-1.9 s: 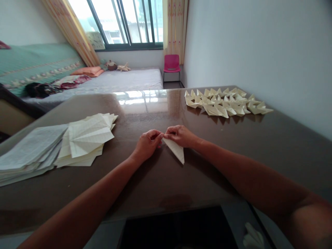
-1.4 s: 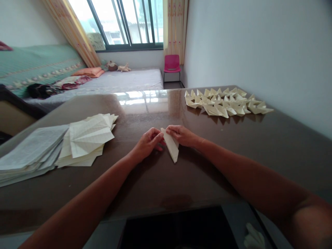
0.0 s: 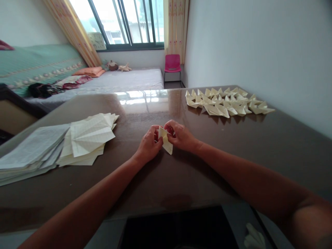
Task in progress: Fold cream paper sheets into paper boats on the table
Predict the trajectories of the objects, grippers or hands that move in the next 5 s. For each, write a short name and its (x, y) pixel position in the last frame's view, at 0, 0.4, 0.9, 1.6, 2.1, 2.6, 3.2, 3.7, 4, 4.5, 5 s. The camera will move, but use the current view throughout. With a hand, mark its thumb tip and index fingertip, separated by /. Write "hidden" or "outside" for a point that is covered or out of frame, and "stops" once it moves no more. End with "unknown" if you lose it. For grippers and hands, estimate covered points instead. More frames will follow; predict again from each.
left hand: (163, 138)/(162, 130) (160, 139)/(161, 134) (159, 147)/(163, 146) (161, 147)/(165, 144) (163, 148)/(163, 148) (164, 146)/(163, 147) (161, 140)/(163, 136) (162, 141)/(164, 139) (160, 145)/(165, 143) (154, 148)/(160, 147) (157, 147)/(158, 147)
right hand: (170, 136)/(166, 131) (171, 136)/(169, 133) (178, 142)/(173, 144) (172, 141)/(163, 141) (177, 146)/(168, 146) (173, 147)/(170, 145) (168, 137)/(169, 135) (167, 136)/(168, 136) (170, 144)/(167, 141) (178, 148)/(177, 150) (167, 143)/(171, 140)

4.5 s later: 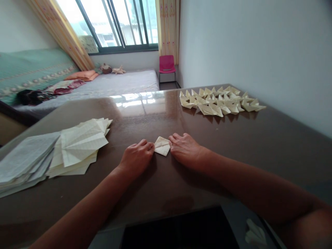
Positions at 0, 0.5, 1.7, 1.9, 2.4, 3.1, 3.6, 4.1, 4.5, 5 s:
left hand: (149, 152)/(155, 150) (152, 151)/(154, 150) (157, 146)/(159, 144) (157, 148)/(160, 148) (156, 140)/(159, 137) (156, 145)/(163, 141) (151, 150)/(157, 148) (156, 147)/(155, 140) stops
right hand: (173, 150)/(173, 152) (163, 146)/(167, 142) (166, 142)/(164, 142) (170, 145)/(166, 145) (168, 138)/(167, 137) (167, 143)/(164, 141) (173, 149)/(173, 151) (170, 133)/(168, 134) (166, 138)/(166, 134) (166, 139)/(169, 141)

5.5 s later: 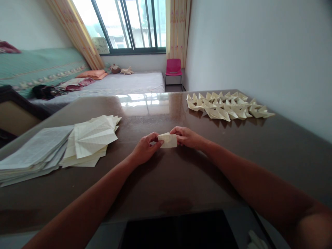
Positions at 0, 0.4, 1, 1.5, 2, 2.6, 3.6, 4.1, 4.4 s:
left hand: (163, 142)/(161, 143) (161, 139)/(160, 140) (162, 139)/(163, 141) (162, 136)/(158, 136) (163, 139)/(161, 138) (160, 143)/(161, 141) (159, 152)/(165, 151) (161, 154)/(167, 146) (160, 151)/(168, 146)
right hand: (173, 136)/(171, 136) (169, 137)/(166, 135) (166, 141)/(161, 137) (167, 137)/(167, 136) (166, 140)/(164, 131) (168, 141)/(166, 138) (174, 154)/(165, 150) (171, 150)/(166, 143) (171, 151)/(166, 145)

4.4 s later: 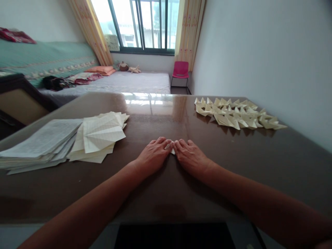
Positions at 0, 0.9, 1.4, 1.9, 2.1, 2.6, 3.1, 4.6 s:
cream paper folded into a boat: (173, 148) (169, 139) (170, 144) (170, 144) (171, 144) (170, 144) (170, 133) (172, 140)
left hand: (167, 154)/(175, 149) (168, 141)/(170, 139) (170, 141)/(169, 138) (169, 140)/(169, 141) (169, 139)/(168, 140) (167, 138)/(166, 140) (162, 133)/(159, 132) (170, 141)/(164, 141)
right hand: (178, 154)/(173, 147) (177, 137)/(177, 136) (173, 143)/(174, 143) (176, 141)/(176, 142) (176, 139)/(177, 141) (174, 142)/(174, 141) (181, 132)/(181, 133) (174, 145)/(173, 146)

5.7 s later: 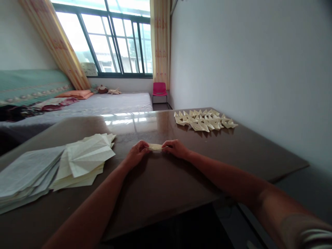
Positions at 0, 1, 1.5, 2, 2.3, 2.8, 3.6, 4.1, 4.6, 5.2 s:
cream paper folded into a boat: (155, 147) (189, 129) stops
creased cream paper sheet: (90, 155) (90, 155) (91, 152) (153, 146) (157, 145) (156, 145) (155, 144) (155, 145) (155, 145) (154, 142)
left hand: (150, 150)/(149, 148) (137, 148)/(143, 140) (114, 149)/(112, 152) (162, 167)/(162, 151) (151, 158)/(150, 156) (150, 150)/(149, 140) (158, 156)/(159, 149) (154, 154)/(153, 149) (156, 155)/(155, 150) (150, 152)/(152, 152)
right hand: (162, 150)/(162, 150) (158, 149)/(159, 142) (161, 148)/(158, 148) (165, 150)/(161, 153) (169, 148)/(168, 148) (166, 145)/(163, 139) (164, 144)/(161, 144) (161, 156)/(161, 146) (162, 151)/(162, 147) (165, 146)/(163, 147)

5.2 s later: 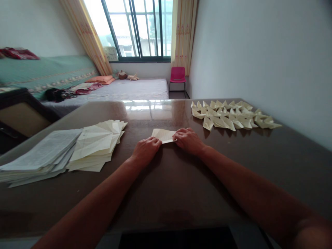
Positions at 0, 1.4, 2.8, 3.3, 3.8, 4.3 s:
creased cream paper sheet: (164, 136) (171, 139) (171, 139) (171, 139) (165, 125) (163, 127)
left hand: (159, 146)/(161, 146) (163, 143)/(165, 143) (168, 149)/(169, 145) (164, 147)/(163, 149) (158, 133)/(157, 127) (158, 132)/(158, 128)
right hand: (176, 142)/(174, 142) (177, 138)/(181, 139) (172, 159)/(171, 142) (176, 145)/(173, 134) (167, 125)/(163, 120) (165, 128)/(162, 123)

